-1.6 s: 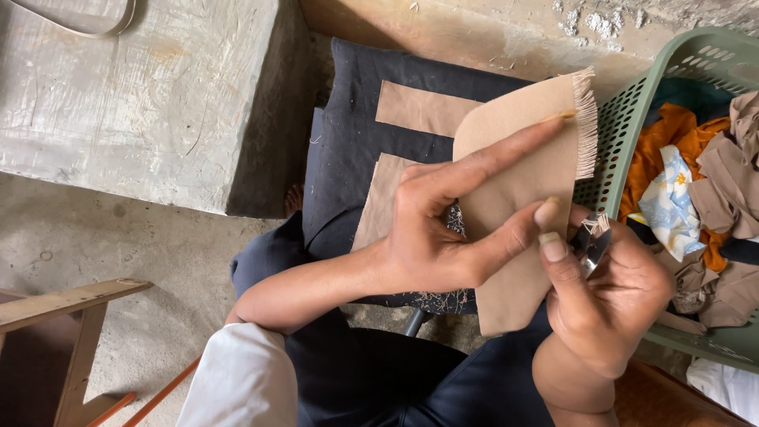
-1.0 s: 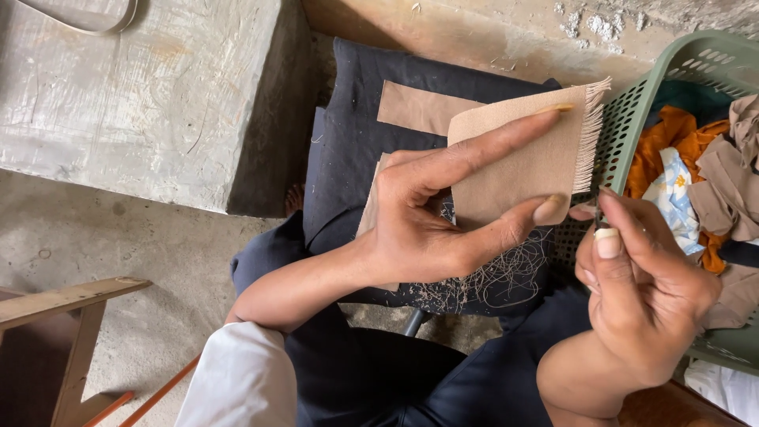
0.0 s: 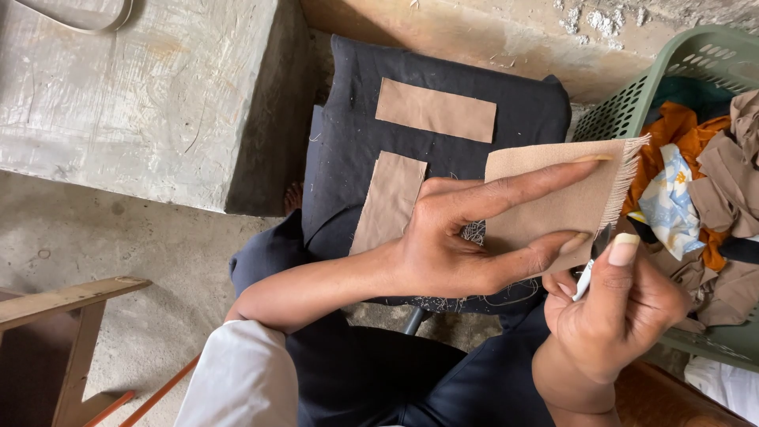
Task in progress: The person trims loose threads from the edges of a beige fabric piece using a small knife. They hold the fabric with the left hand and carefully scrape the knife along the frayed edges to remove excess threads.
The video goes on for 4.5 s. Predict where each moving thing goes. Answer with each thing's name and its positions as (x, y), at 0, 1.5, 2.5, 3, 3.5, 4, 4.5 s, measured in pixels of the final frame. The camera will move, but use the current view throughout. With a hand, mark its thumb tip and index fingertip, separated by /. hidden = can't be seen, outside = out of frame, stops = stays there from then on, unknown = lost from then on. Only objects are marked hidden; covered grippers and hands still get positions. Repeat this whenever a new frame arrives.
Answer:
beige fabric piece: (555, 204) (555, 207) (553, 206) (554, 208) (553, 207) (554, 206) (540, 201)
small white-handled thread snips: (592, 262) (590, 260) (589, 257) (590, 256) (605, 259) (640, 259) (654, 250)
left hand: (569, 253)/(571, 163) (571, 249)/(572, 166) (571, 252)/(565, 162) (571, 249)/(568, 162) (571, 247)/(569, 164) (565, 247)/(578, 161) (562, 228)/(567, 151)
right hand: (613, 237)/(584, 298) (612, 233)/(580, 301) (614, 234)/(575, 300) (611, 232)/(575, 296) (624, 256)/(587, 252) (597, 237)/(592, 258) (598, 223)/(601, 240)

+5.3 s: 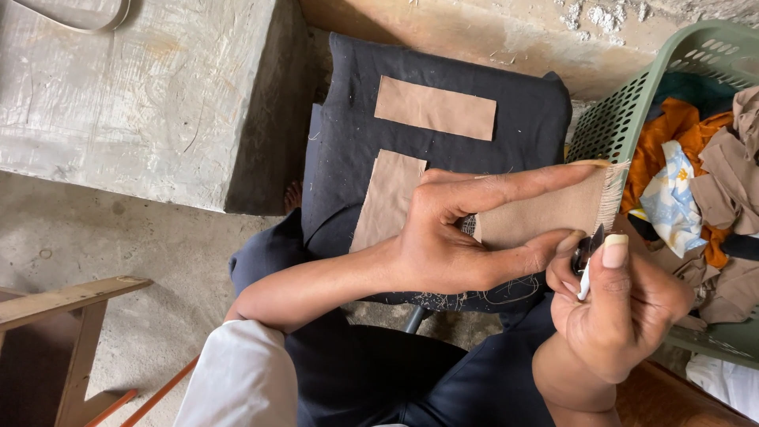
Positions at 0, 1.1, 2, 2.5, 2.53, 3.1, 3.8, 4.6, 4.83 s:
beige fabric piece: (547, 211) (537, 198) (542, 201) (547, 207) stops
small white-handled thread snips: (589, 263) (607, 254) (591, 257) stops
left hand: (568, 249)/(578, 165) (559, 230)/(557, 143) (566, 236)/(566, 150) (568, 244)/(570, 156) stops
right hand: (605, 241)/(600, 298) (637, 239)/(628, 203) (612, 234)/(589, 288) (611, 230)/(594, 294) (610, 230)/(592, 294) (609, 229)/(587, 293) (610, 231)/(593, 297) (612, 231)/(592, 297) (609, 230)/(586, 293)

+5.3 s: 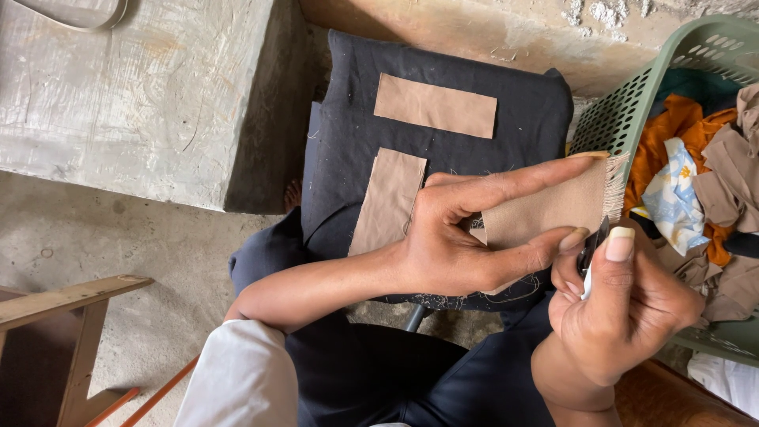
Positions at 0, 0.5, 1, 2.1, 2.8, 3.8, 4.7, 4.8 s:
beige fabric piece: (549, 209) (550, 209) (551, 210) (552, 210) (556, 227) (551, 219) stops
left hand: (570, 241)/(574, 154) (571, 240)/(573, 156) (571, 243)/(576, 157) (572, 245)/(576, 158) (567, 263)/(584, 183) (569, 249)/(582, 179) stops
right hand: (607, 233)/(582, 293) (606, 233)/(585, 296) (609, 232)/(580, 294) (608, 230)/(581, 296) (623, 235)/(607, 304) (613, 233)/(594, 299) (611, 229)/(580, 293) (612, 231)/(577, 293)

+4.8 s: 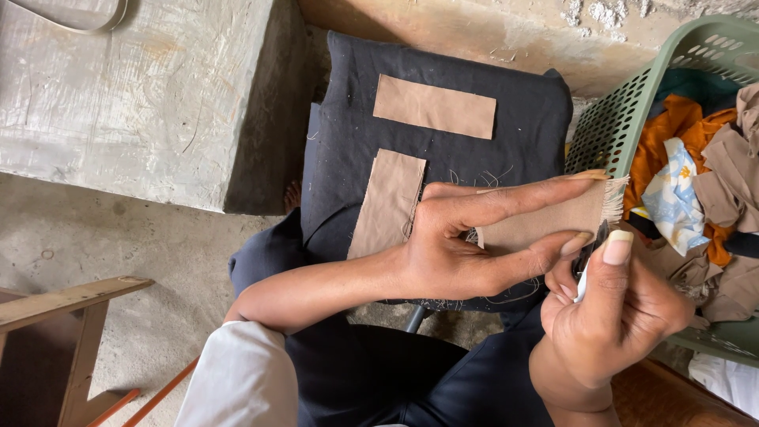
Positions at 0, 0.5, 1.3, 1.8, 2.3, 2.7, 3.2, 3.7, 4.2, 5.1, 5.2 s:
left hand: (568, 250)/(576, 177) (570, 250)/(577, 177) (568, 248)/(575, 176) (573, 257)/(584, 187) (571, 260)/(582, 191) (571, 260)/(581, 188) (569, 258)/(582, 190) (573, 262)/(586, 193) (572, 258)/(591, 191) stops
right hand: (610, 232)/(575, 294) (608, 230)/(568, 286) (612, 229)/(566, 276) (618, 234)/(590, 302) (616, 233)/(582, 298) (615, 234)/(580, 297) (613, 230)/(567, 281) (620, 234)/(595, 304) (619, 231)/(584, 293) (618, 227)/(581, 293) (617, 227)/(571, 284)

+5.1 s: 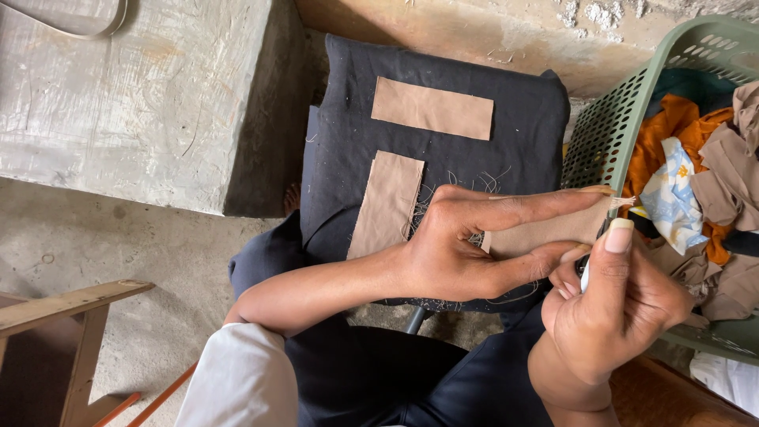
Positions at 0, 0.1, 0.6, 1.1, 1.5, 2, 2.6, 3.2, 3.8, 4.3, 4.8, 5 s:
beige fabric piece: (550, 229) (550, 227) (533, 216) (531, 221) (527, 222) (521, 221) (520, 227) (522, 230) (520, 223) (517, 210) (527, 215) (530, 223)
small white-handled thread snips: (594, 253) (593, 252) (588, 250) (588, 250) (580, 248) (572, 249) (571, 247) (570, 247) (571, 247) (606, 229) (592, 240) (589, 245)
left hand: (566, 258)/(587, 191) (564, 256)/(586, 189) (548, 214)/(573, 176) (557, 224)/(571, 173) (556, 221)/(572, 160) (548, 218)/(526, 123) (551, 223)/(526, 131) (550, 226)/(531, 141) (551, 222)/(530, 122) (541, 200)/(549, 148) (550, 226)/(555, 169) (550, 235)/(560, 183)
right hand: (612, 226)/(578, 292) (612, 226)/(567, 283) (608, 226)/(584, 285) (613, 225)/(581, 290) (608, 226)/(567, 283) (598, 219)/(564, 277) (596, 223)/(551, 269) (598, 223)/(548, 278) (604, 218)/(559, 269) (589, 228)/(587, 227) (617, 226)/(585, 285) (613, 229)/(570, 289)

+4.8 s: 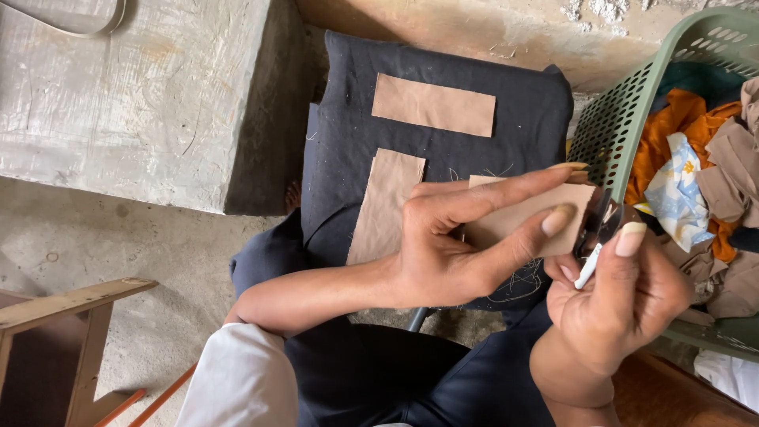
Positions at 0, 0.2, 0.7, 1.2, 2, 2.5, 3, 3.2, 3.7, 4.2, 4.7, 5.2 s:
beige fabric piece: (529, 217) (532, 225) (525, 225) (520, 224) (528, 233) stops
small white-handled thread snips: (596, 241) (593, 246) (580, 251) stops
left hand: (553, 228)/(558, 170) (553, 237)/(564, 184) (557, 226)/(561, 183) (548, 218)/(555, 181) (557, 244)/(553, 194) (555, 246)/(555, 199) (553, 248)/(556, 199) (555, 247)/(556, 199) (556, 244)/(557, 197) (556, 249)/(556, 200) stops
right hand: (622, 227)/(589, 287) (618, 230)/(574, 291) (609, 239)/(564, 292) (604, 234)/(556, 282) (608, 233)/(556, 282) (602, 228)/(561, 283) (599, 228)/(552, 283) (598, 226)/(553, 288) (601, 226)/(553, 286) (598, 225)/(552, 286) (605, 231)/(556, 291) (601, 231)/(555, 290)

